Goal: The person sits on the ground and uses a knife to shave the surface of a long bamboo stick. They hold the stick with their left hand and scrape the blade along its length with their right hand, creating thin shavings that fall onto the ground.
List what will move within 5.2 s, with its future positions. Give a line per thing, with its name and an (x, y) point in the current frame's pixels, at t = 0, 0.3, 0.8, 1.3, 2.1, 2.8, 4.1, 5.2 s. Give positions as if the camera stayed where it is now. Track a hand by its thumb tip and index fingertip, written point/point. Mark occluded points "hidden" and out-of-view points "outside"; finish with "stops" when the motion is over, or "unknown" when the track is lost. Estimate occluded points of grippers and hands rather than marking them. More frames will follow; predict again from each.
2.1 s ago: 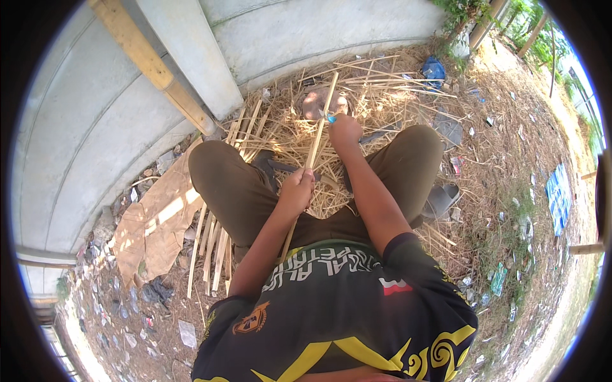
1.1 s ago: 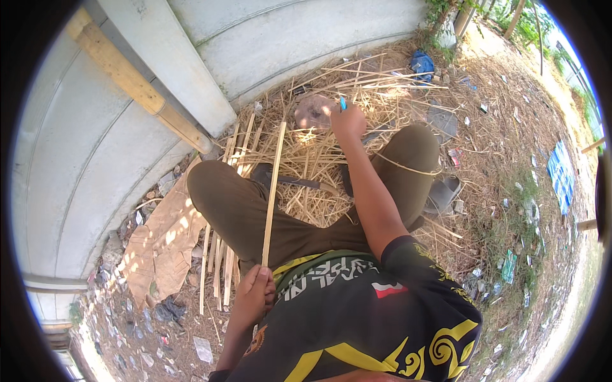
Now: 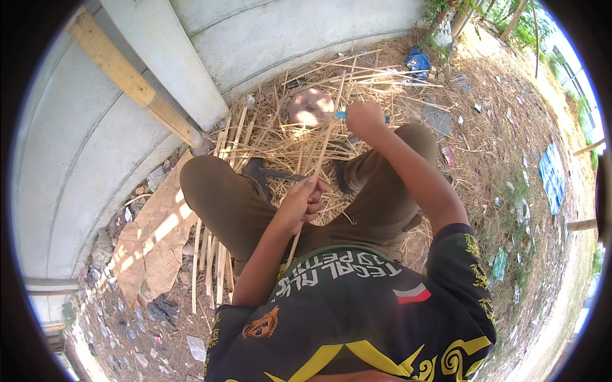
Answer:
long thin bamboo stick: (315, 181) (326, 174) (330, 160) (325, 166) (318, 165) (339, 156) (299, 152) (314, 152)
blue utility knife: (343, 115) (362, 98) (362, 88) (356, 96) (403, 74) (377, 76) (312, 123) (350, 90)
left hand: (315, 178)/(319, 191) (320, 180)/(326, 193) (318, 184)/(322, 198) (317, 185)/(320, 198) (310, 200)/(312, 210) (328, 199)/(327, 208) (300, 156)/(302, 164) (302, 184)/(315, 192)
right hand: (354, 121)/(356, 122) (367, 104)/(369, 104) (370, 98)/(369, 99) (368, 99)/(368, 101) (397, 83)/(398, 87) (382, 87)/(380, 87) (320, 123)/(323, 122) (332, 85)/(327, 99)

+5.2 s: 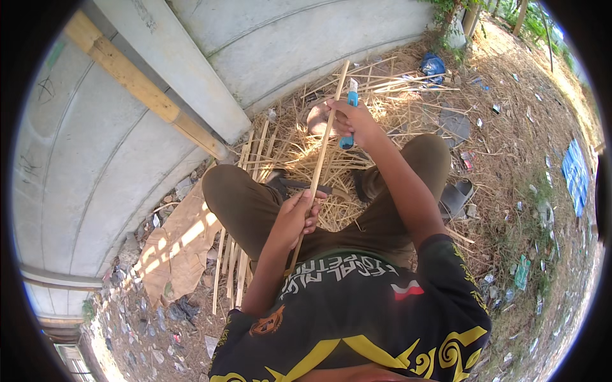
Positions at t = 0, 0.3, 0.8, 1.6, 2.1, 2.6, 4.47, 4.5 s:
long thin bamboo stick: (319, 162) (330, 166) (301, 178) (310, 179) (306, 181) (309, 181) (308, 205) (305, 204)
blue utility knife: (352, 101) (364, 95) (313, 158) (331, 130) (318, 167) (329, 143) (344, 132) (341, 131)
left hand: (308, 192)/(322, 200) (316, 200)/(321, 212) (299, 189)/(303, 200) (306, 193)/(309, 205) (305, 193)/(309, 204) (308, 196)/(312, 207) (300, 239)/(298, 252) (296, 241)/(294, 254)
right hand: (334, 98)/(331, 111) (353, 96)/(355, 107) (318, 161)/(323, 160) (339, 136)/(341, 137) (327, 165)/(329, 166) (338, 148)/(339, 148) (351, 137)/(351, 139) (349, 137)/(349, 139)

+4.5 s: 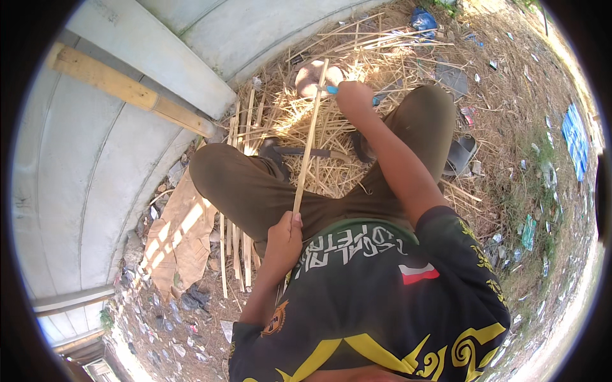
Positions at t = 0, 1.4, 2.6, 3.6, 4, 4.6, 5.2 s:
long thin bamboo stick: (303, 172) (293, 150) (282, 161) (280, 161) (285, 161) (300, 180) (268, 196)
blue utility knife: (333, 90) (303, 127) (294, 119) (287, 121) (292, 121) (324, 92) (345, 66)
left hand: (299, 214)/(299, 228) (293, 155)/(300, 164) (284, 176)/(290, 184) (284, 181)/(290, 186) (291, 187)/(296, 193) (290, 240)/(296, 247) (266, 271)/(279, 278)
right hand: (342, 95)/(343, 97) (313, 127)/(315, 128) (303, 124)/(305, 126) (299, 126)/(300, 128) (309, 117)/(310, 119) (334, 98)/(335, 100) (338, 74)/(343, 81)

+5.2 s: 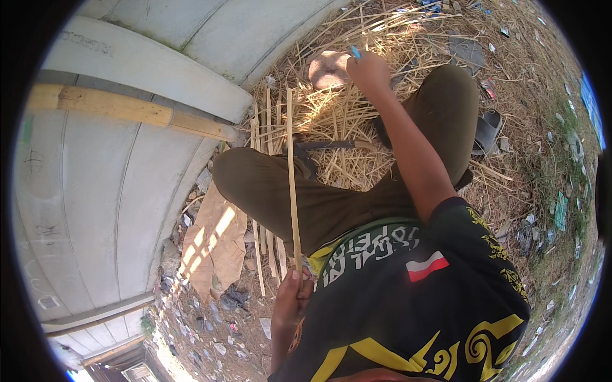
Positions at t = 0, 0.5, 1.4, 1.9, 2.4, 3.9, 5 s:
long thin bamboo stick: (293, 196) (315, 135) (321, 144) (327, 142) (342, 172) (297, 199) (311, 142)
blue utility knife: (356, 53) (327, 106) (332, 118) (336, 98) (371, 61) (365, 67) (333, 112)
left hand: (295, 270)/(308, 276) (314, 162)/(323, 174) (319, 164)/(324, 177) (326, 167)/(331, 181) (324, 240)/(326, 258) (303, 271)/(304, 278) (313, 149)/(320, 161)
right hand: (350, 62)/(356, 68) (323, 108)/(335, 107) (339, 110)/(344, 111) (349, 92)/(352, 93) (377, 71)/(380, 73) (362, 75)/(373, 80) (334, 115)/(342, 116)

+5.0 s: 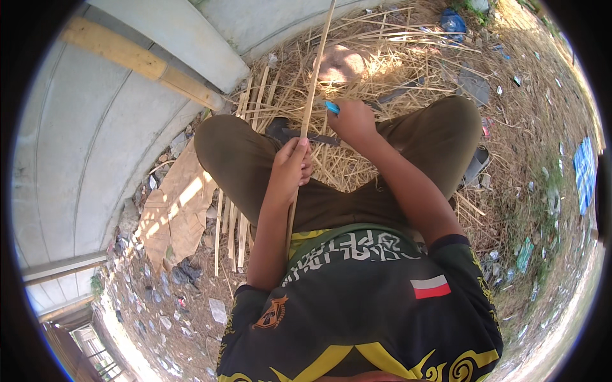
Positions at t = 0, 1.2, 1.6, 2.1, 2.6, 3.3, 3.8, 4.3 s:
long thin bamboo stick: (304, 132) (308, 135) (308, 132) (317, 132) (309, 132) (317, 138) (317, 141) (318, 161)
blue utility knife: (332, 107) (319, 121) (318, 111) (334, 94) (318, 116) (336, 95) (333, 96) (353, 83)
left hand: (305, 140)/(308, 153) (307, 144)/(310, 158) (307, 146)/(311, 160) (313, 148)/(316, 162) (308, 148)/(312, 161) (315, 155)/(317, 168) (314, 158)/(315, 174) (300, 214)/(298, 231)
right hand: (331, 110)/(339, 113) (328, 119)/(331, 120) (331, 114)/(332, 115) (339, 104)/(341, 107) (330, 119)/(332, 120) (345, 102)/(346, 103) (341, 101)/(343, 103) (359, 93)/(359, 97)

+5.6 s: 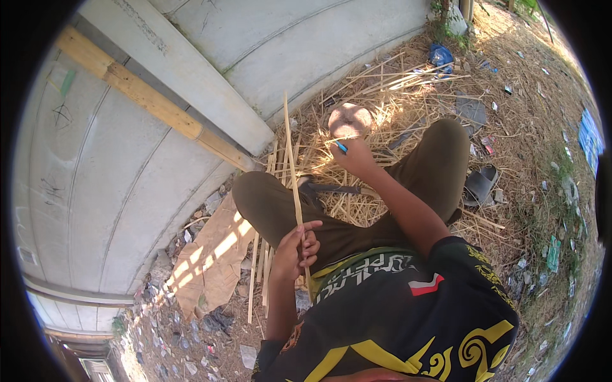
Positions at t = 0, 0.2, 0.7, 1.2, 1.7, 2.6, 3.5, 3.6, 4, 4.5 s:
long thin bamboo stick: (295, 194) (325, 169) (325, 179) (324, 176) (330, 176) (322, 172) (335, 168) (336, 168) (349, 181) (334, 207)
blue utility knife: (341, 147) (336, 148) (332, 169) (332, 161) (340, 146) (331, 163) (346, 135) (347, 135) (367, 118) (366, 118)
left hand: (301, 224)/(318, 223) (322, 185)/(332, 188) (323, 181)/(329, 190) (324, 182)/(330, 191) (330, 183)/(336, 194) (321, 177)/(329, 186) (329, 184)/(336, 199) (331, 188)/(338, 203) (338, 218)/(342, 235) (316, 262)/(317, 281)
right hand: (334, 149)/(341, 154) (330, 152)/(338, 151) (334, 168)/(338, 166) (337, 158)/(340, 158) (345, 145)/(348, 144) (330, 161)/(333, 159) (344, 136)/(347, 133) (347, 134)/(350, 132) (364, 123)/(370, 120) (361, 122)/(368, 118)

